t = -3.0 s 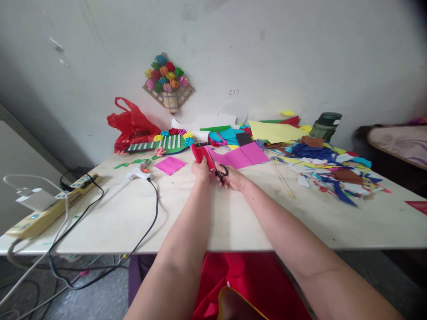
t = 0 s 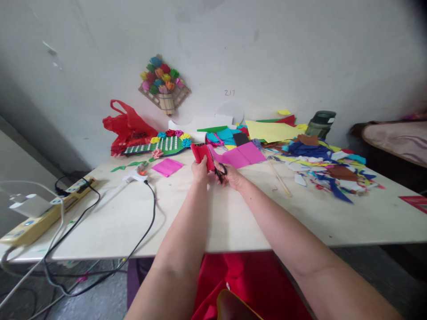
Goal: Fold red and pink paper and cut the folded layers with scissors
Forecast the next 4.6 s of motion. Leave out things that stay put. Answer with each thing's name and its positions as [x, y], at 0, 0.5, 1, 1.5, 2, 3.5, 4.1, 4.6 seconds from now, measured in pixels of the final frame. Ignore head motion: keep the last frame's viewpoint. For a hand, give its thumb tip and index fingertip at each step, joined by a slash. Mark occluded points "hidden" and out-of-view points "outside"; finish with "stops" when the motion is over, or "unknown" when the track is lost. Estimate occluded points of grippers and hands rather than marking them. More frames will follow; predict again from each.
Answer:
right hand: [213, 162]/[214, 172] [213, 161]/[214, 172] [212, 161]/[213, 172] [212, 161]/[214, 172] [212, 161]/[214, 172] [215, 160]/[214, 172] [216, 159]/[216, 170] [221, 156]/[218, 172]

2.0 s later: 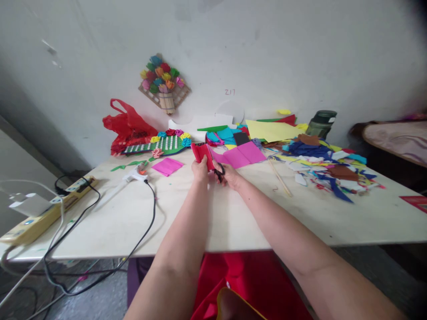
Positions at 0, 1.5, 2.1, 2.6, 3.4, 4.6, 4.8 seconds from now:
right hand: [213, 160]/[214, 171] [215, 159]/[214, 172] [216, 159]/[217, 169] [222, 155]/[218, 171] [218, 158]/[217, 168] stops

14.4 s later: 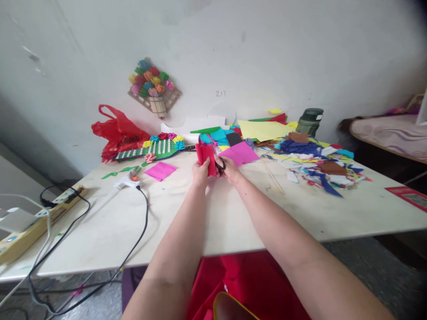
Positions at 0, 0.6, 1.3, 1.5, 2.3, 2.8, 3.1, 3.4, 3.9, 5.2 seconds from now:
red paper square: [206, 157] [205, 157] [198, 158] [198, 158] [204, 159] [210, 159] [212, 159] [213, 160] stops
black-handled scissors: [218, 164] [218, 163] [225, 159] [229, 157] [233, 165] [232, 171] stops
pink paper square: hidden hidden hidden hidden hidden hidden hidden [213, 176] hidden [203, 161]
left hand: [212, 157]/[210, 161] [210, 158]/[209, 160] [204, 157]/[202, 159] [203, 157]/[201, 159] [210, 157]/[207, 158] [217, 160]/[214, 160] [212, 159]/[210, 159] [209, 159]/[207, 160] [212, 159]/[209, 162] [212, 158]/[203, 164]
right hand: [213, 156]/[216, 164] [211, 157]/[216, 164] [218, 156]/[220, 157] [228, 159]/[229, 159] [233, 162]/[235, 162] [217, 157]/[220, 166] [221, 157]/[224, 165] [225, 157]/[226, 162] stops

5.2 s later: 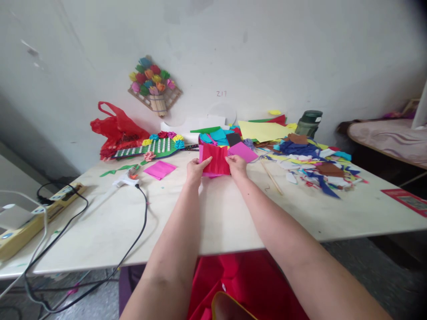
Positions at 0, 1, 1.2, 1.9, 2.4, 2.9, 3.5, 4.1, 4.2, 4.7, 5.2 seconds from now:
red paper square: [216, 160] [217, 159] [216, 160] [215, 161] [219, 157] [222, 153] [224, 151] [218, 153] [219, 152] [233, 148] [223, 156]
black-handled scissors: [232, 171] [232, 171] [232, 171] [232, 171] [232, 171] [232, 171] [232, 171] [244, 168] [246, 167] [257, 164] [252, 165]
long pink paper strip: [240, 154] [240, 154] [240, 154] [240, 154] [240, 154] [230, 162] [227, 164] [231, 160] [232, 160] [230, 163] [232, 160]
pink paper square: [203, 160] [170, 162] [164, 162] [164, 167] [163, 170] stops
left hand: [212, 158]/[202, 164] [172, 159]/[170, 158] [167, 161]/[164, 159] unknown
right hand: [225, 157]/[226, 159] [229, 157]/[229, 159] [228, 157]/[228, 160] [226, 158]/[227, 161] [232, 156]/[232, 157] [234, 155]/[235, 156] [235, 154]/[236, 155] [228, 153]/[229, 153] [230, 151]/[231, 154] [241, 150]/[242, 152] [229, 155]/[231, 155]

